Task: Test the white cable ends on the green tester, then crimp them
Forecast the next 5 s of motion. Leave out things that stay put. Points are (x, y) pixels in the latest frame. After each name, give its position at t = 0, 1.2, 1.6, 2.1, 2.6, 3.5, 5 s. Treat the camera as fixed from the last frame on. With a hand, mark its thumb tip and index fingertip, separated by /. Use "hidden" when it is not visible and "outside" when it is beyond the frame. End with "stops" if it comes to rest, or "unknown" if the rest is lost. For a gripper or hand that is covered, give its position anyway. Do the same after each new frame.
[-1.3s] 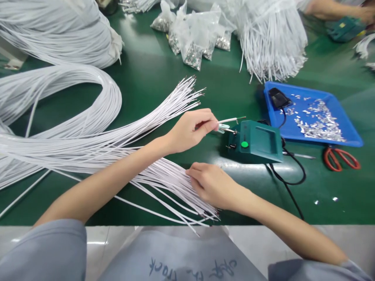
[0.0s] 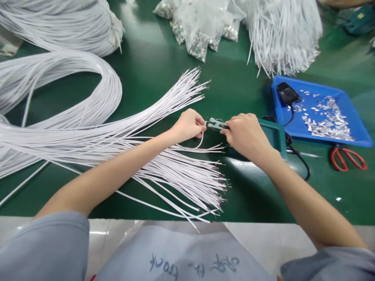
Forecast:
white cable: (203, 133) (203, 133) (208, 130) (215, 141) (214, 147) (213, 140) hidden
left hand: (204, 129)/(206, 130) (206, 129)/(205, 130) (207, 132)/(207, 132) (212, 144)/(212, 144) (212, 153)/(211, 153) (233, 133)/(220, 135) (178, 106)/(179, 109)
right hand: (225, 130)/(229, 135) (240, 117)/(231, 112) (205, 157)/(192, 149) (188, 163)/(185, 148) (188, 165)/(183, 154) (233, 128)/(226, 123) (194, 163)/(201, 173)

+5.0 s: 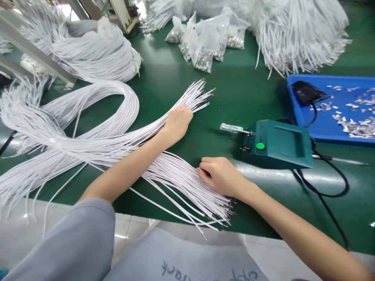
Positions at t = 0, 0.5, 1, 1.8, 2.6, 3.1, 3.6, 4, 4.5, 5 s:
pair of white cables: (193, 105) (213, 122) (228, 145) (227, 142) (225, 140) (220, 138) (220, 139) (213, 142) (213, 138) (213, 136)
left hand: (184, 115)/(186, 118) (201, 121)/(202, 125) (223, 142)/(219, 149) (222, 139)/(219, 147) (222, 139)/(220, 144) (222, 136)/(219, 142) (222, 137)/(220, 142) (218, 128)/(216, 133) (216, 135)/(216, 138) (213, 135)/(214, 138)
right hand: (200, 168)/(207, 178) (198, 167)/(204, 175) (198, 169)/(204, 176) (198, 169)/(204, 176) (211, 159)/(215, 171) (226, 136)/(224, 129) (224, 133)/(222, 138) (219, 140)/(219, 145) (239, 134)/(238, 135) (235, 131)/(237, 128)

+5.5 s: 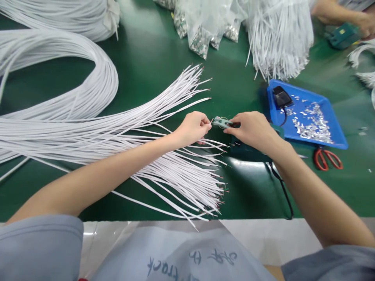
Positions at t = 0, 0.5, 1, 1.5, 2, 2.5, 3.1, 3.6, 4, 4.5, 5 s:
pair of white cables: (208, 129) (206, 128) (206, 128) (200, 136) hidden hidden hidden hidden hidden hidden hidden
pair of white cables: hidden hidden hidden hidden (205, 110) (248, 166) (233, 137) (234, 135) (234, 133) (228, 125) (220, 128)
left hand: (209, 126)/(210, 130) (208, 126)/(208, 131) (208, 125)/(208, 130) (196, 133)/(196, 140) (191, 111)/(192, 113) (244, 160)/(240, 165) (247, 139)/(225, 141) (245, 136)/(226, 141) (246, 137)/(223, 139) (247, 137)/(222, 131) (239, 119)/(220, 125)
right hand: (225, 128)/(229, 129) (221, 130)/(223, 130) (239, 115)/(233, 114) (200, 143)/(199, 131) (187, 159)/(189, 166) (186, 160)/(183, 155) (186, 158)/(186, 161) (186, 160)/(185, 162) (193, 156)/(193, 163) (234, 125)/(235, 118) (235, 124)/(239, 118)

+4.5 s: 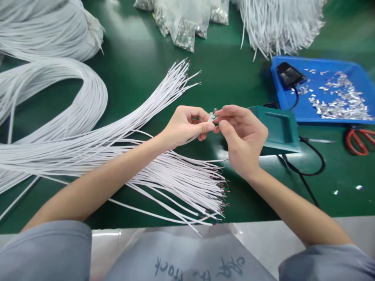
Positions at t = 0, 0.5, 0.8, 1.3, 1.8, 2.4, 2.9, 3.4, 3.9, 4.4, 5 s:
pair of white cables: (209, 120) (202, 124) (204, 120) (195, 120) (195, 120) (194, 122) (194, 121) (202, 129) (204, 130) hidden hidden
small bunch of white cables: hidden hidden hidden hidden hidden hidden hidden hidden hidden (175, 85) (201, 110)
left hand: (231, 130)/(209, 127) (220, 111)/(206, 121) (226, 125)/(210, 128) (204, 122)/(203, 129) (204, 124)/(201, 128) (203, 126)/(201, 129) (202, 123)/(201, 128) (196, 123)/(196, 132) (180, 113)/(179, 117) (169, 97)/(168, 98) (188, 113)/(182, 116)
right hand: (220, 119)/(221, 111) (220, 117)/(226, 110) (220, 118)/(224, 104) (226, 122)/(226, 122) (222, 122)/(227, 123) (214, 121)/(219, 124) (227, 114)/(219, 112) (190, 153)/(183, 148) (187, 157)/(182, 146) (189, 159)/(188, 161) (188, 158)/(186, 160)

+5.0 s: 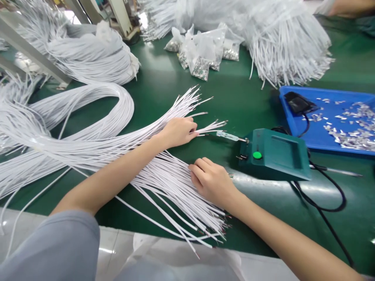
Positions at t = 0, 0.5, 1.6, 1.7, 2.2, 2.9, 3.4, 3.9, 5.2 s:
small bunch of white cables: (208, 128) (210, 132) (222, 135) (222, 135) (223, 138) (222, 132) (222, 130) (224, 127) (226, 132)
left hand: (196, 130)/(191, 131) (198, 136)/(196, 135) (211, 148)/(206, 146) (210, 148)/(206, 146) (209, 152)/(205, 147) (209, 148)/(206, 143) (210, 146)/(207, 141) (210, 146)/(206, 140) (210, 151)/(206, 144)
right hand: (192, 171)/(191, 173) (194, 171)/(190, 172) (207, 147)/(207, 146) (206, 148)/(206, 147) (204, 150)/(207, 150) (206, 148)/(208, 147) (206, 149)/(207, 150) (220, 142)/(216, 143) (213, 146)/(221, 142)

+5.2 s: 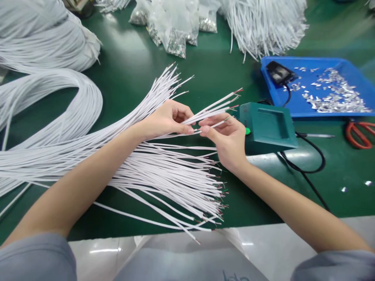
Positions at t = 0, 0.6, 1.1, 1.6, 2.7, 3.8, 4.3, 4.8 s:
small bunch of white cables: (212, 109) (232, 127) (212, 90) (192, 92) (190, 94) (201, 110) (195, 98) (190, 97)
white cable: hidden hidden hidden hidden (195, 129) (203, 130) (198, 122) (191, 120)
left hand: (197, 134)/(193, 127) (233, 147)/(219, 144) (218, 105)/(206, 111) (195, 100)/(190, 110) (197, 99)/(195, 112) (202, 135)/(199, 133) (199, 122)/(197, 121) (190, 122)/(195, 116)
right hand: (200, 127)/(208, 122) (183, 146)/(181, 145) (200, 148)/(189, 150) (192, 138)/(188, 137) (189, 131)/(188, 135) (202, 121)/(206, 117) (198, 123)/(199, 115) (220, 119)/(220, 119)

